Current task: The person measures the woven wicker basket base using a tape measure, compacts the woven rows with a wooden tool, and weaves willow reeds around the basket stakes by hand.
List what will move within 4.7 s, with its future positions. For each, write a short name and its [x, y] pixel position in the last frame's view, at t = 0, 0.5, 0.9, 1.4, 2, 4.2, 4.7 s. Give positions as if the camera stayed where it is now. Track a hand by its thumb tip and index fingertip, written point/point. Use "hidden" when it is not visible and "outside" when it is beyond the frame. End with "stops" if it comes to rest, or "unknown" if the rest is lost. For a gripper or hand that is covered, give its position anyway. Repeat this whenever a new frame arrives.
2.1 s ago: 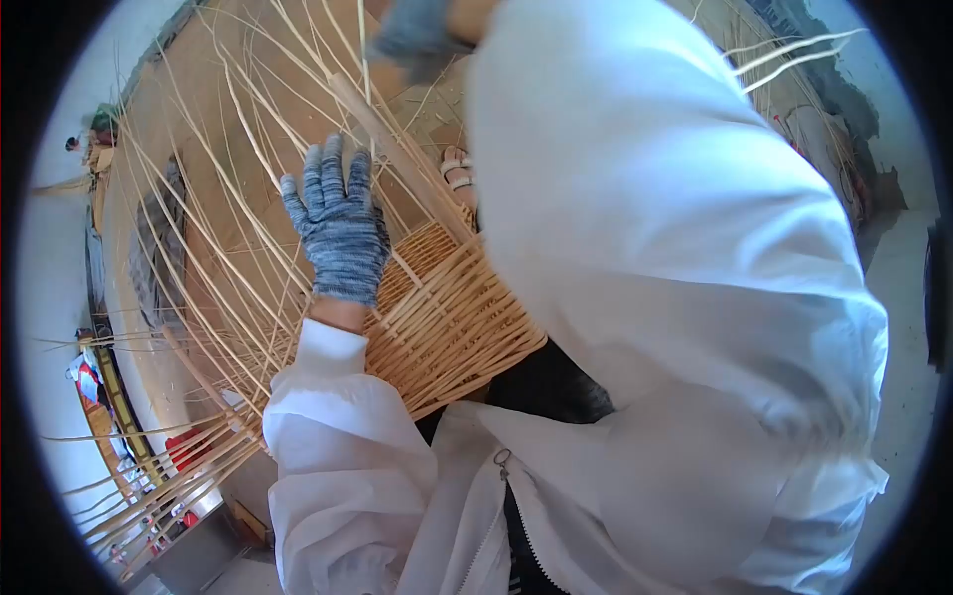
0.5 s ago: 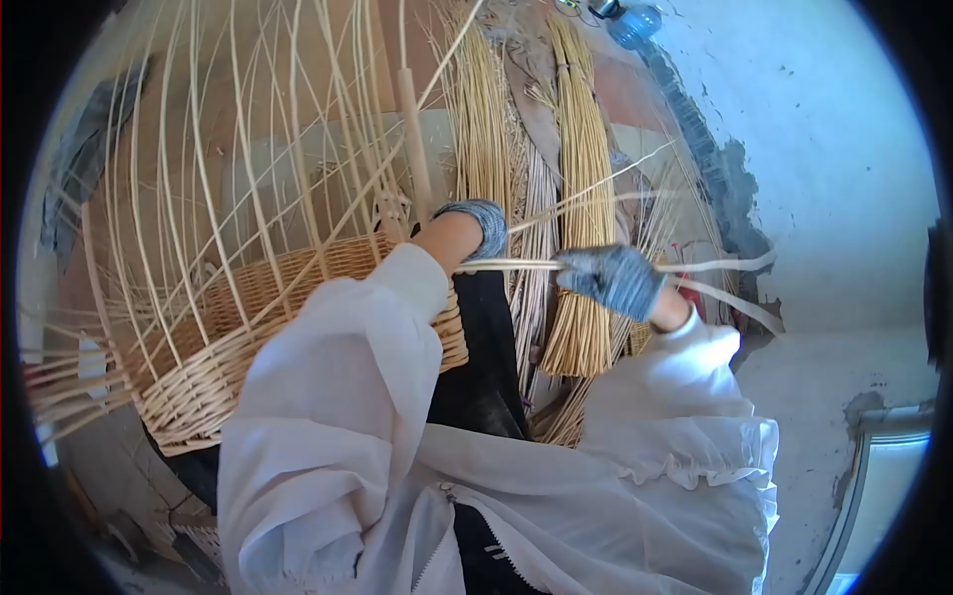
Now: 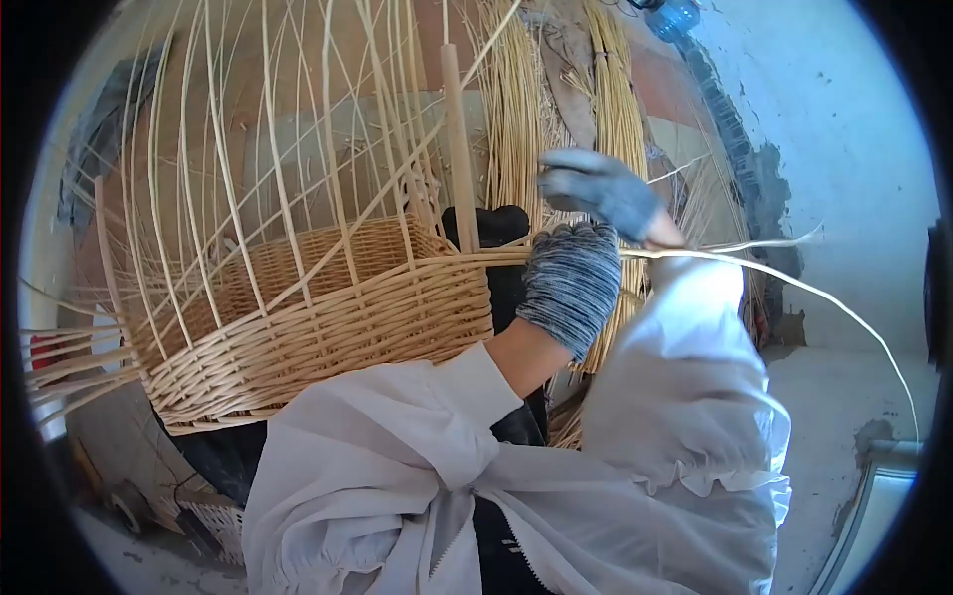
woven wicker basket: [313, 320] [307, 330] [326, 314] [384, 291] [312, 331] [232, 327] [209, 310]
willow weaving reeds: [633, 254] [377, 287] [277, 187] [511, 58] [420, 31] hidden hidden
willow weaving reeds: hidden hidden hidden hidden hidden [211, 283] [155, 164]
left hand: [594, 250]/[586, 245] [415, 266]/[429, 246] [328, 208]/[318, 201] [481, 134]/[486, 110] [424, 267]/[359, 196] [154, 331]/[151, 319] [153, 302]/[155, 315]
right hand: [567, 194]/[553, 188] [477, 237]/[454, 230] [445, 272]/[465, 244] [465, 234]/[469, 232] [483, 168]/[484, 167] [227, 294]/[219, 275] [144, 185]/[152, 154]

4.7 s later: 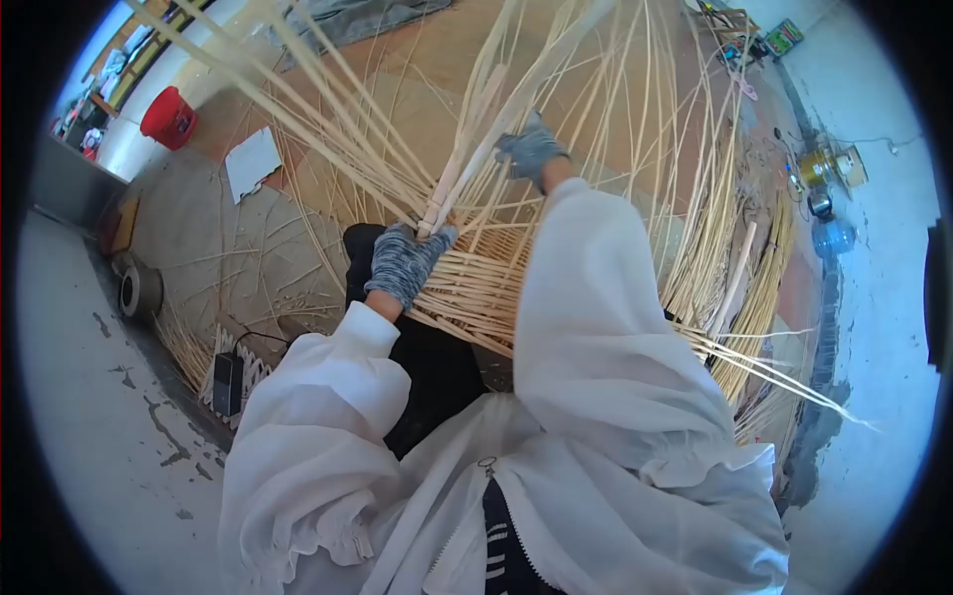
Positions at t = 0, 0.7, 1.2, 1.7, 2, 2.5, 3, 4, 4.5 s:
woven wicker basket: [506, 290] [549, 333] [566, 331] [566, 308] [603, 332] [589, 338] [605, 344] [620, 353] [617, 354]
willow weaving reeds: [521, 126] [612, 266] [640, 271] [576, 182] [707, 311] [693, 351] [697, 338] [732, 386] [725, 303]
left hand: [454, 235]/[424, 238] [443, 286]/[426, 266] [489, 237]/[489, 217] [539, 259]/[515, 261] [587, 267]/[565, 270] [571, 359]/[555, 305] [634, 339]/[611, 331] [637, 379]/[632, 331] [682, 348]/[657, 341]
right hand: [504, 133]/[517, 113] [598, 268]/[587, 280] [582, 275]/[577, 277] [583, 141]/[595, 141] [687, 304]/[680, 289] [663, 334]/[657, 331] [715, 329]/[718, 314] [721, 372]/[726, 357] [730, 302]/[736, 284]

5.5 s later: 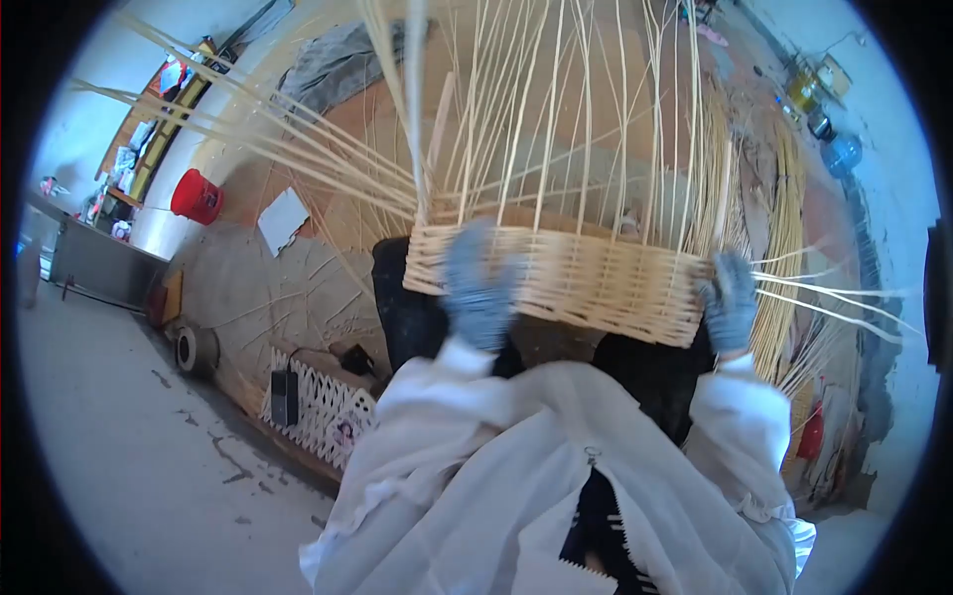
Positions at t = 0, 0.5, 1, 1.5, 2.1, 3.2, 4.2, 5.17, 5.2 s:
woven wicker basket: [558, 280] [527, 263] [527, 260] [536, 249] [567, 252] [596, 269] [608, 265] [619, 269] [634, 279]
willow weaving reeds: hidden [282, 251] [623, 203] [585, 195] [595, 149] [742, 235] [774, 277] [698, 144] [724, 143]
left hand: [521, 262]/[494, 228] [422, 240]/[424, 218] [427, 226]/[423, 212] [477, 207]/[474, 219] [564, 220]/[540, 222] [640, 239]/[614, 242] [708, 301]/[685, 256] [701, 177]/[701, 176] [706, 181]/[704, 176]
right hand: [698, 273]/[706, 249] [338, 238]/[342, 235] [562, 229]/[563, 232] [562, 174]/[562, 166] [605, 179]/[600, 166] [726, 218]/[717, 209] [772, 253]/[760, 255] [696, 251]/[701, 249] [700, 247]/[704, 247]

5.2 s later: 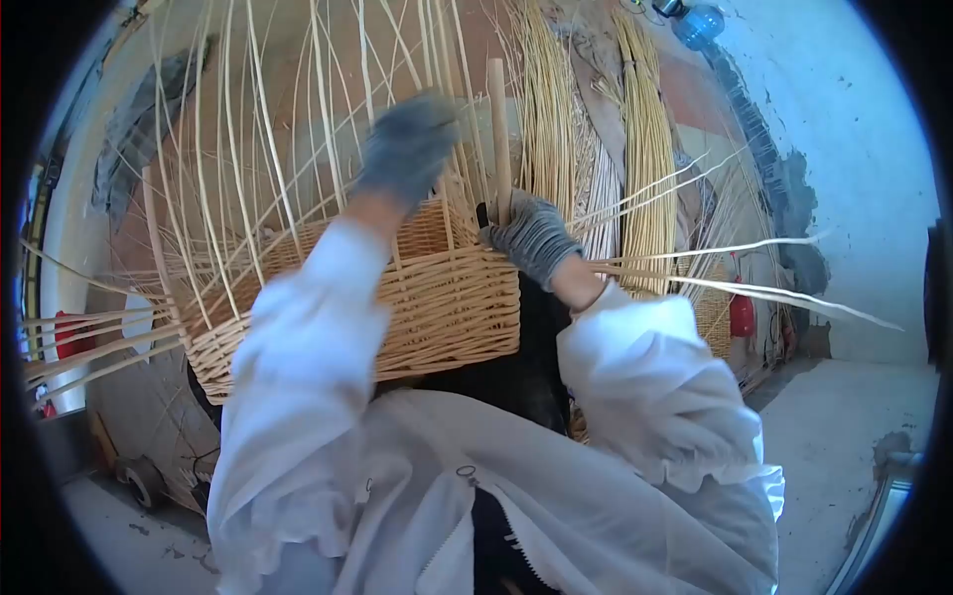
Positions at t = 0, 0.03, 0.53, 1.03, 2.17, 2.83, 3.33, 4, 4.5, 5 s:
woven wicker basket: [380, 305] [407, 305] [250, 372] [290, 352] [271, 348] [322, 328] [288, 315] [326, 318] [314, 317] [341, 313]
willow weaving reeds: [424, 89] [483, 64] hidden hidden hidden hidden hidden hidden hidden hidden
willow weaving reeds: hidden hidden hidden [223, 348] [289, 248] [356, 233] [350, 201] [391, 185] [471, 231] [452, 200]
left hand: [441, 138]/[445, 134] [466, 132]/[464, 124] [190, 367]/[176, 353] [195, 364]/[183, 349] [139, 454]/[116, 441] [219, 260]/[217, 234] [262, 303]/[248, 292] [275, 271]/[264, 288] [331, 232]/[323, 221] [345, 271]/[328, 273]
right hand: [481, 234]/[494, 223] [487, 225]/[498, 218] [267, 279]/[258, 272] [227, 345]/[226, 330] [249, 261]/[255, 277] [303, 243]/[292, 260] [303, 243]/[309, 232] [389, 225]/[386, 200] [420, 235]/[414, 225] [425, 172]/[435, 142]

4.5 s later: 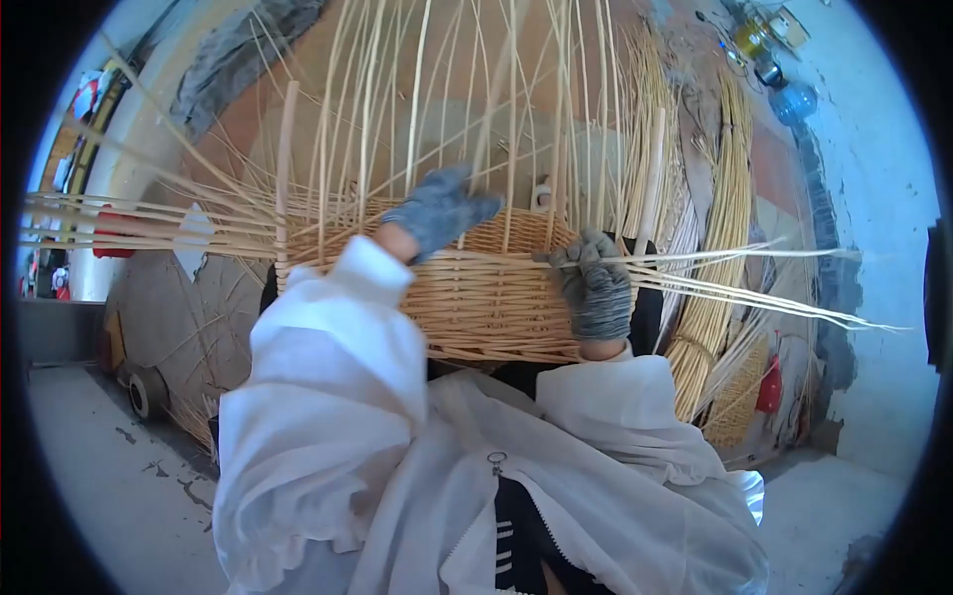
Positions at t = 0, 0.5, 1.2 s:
willow weaving reeds: [633, 259] [619, 227] [608, 136]
left hand: [492, 215]/[479, 201] [484, 254]/[461, 250] [584, 247]/[538, 246]
right hand: [589, 247]/[584, 237] [608, 196]/[614, 171] [614, 135]/[615, 119]

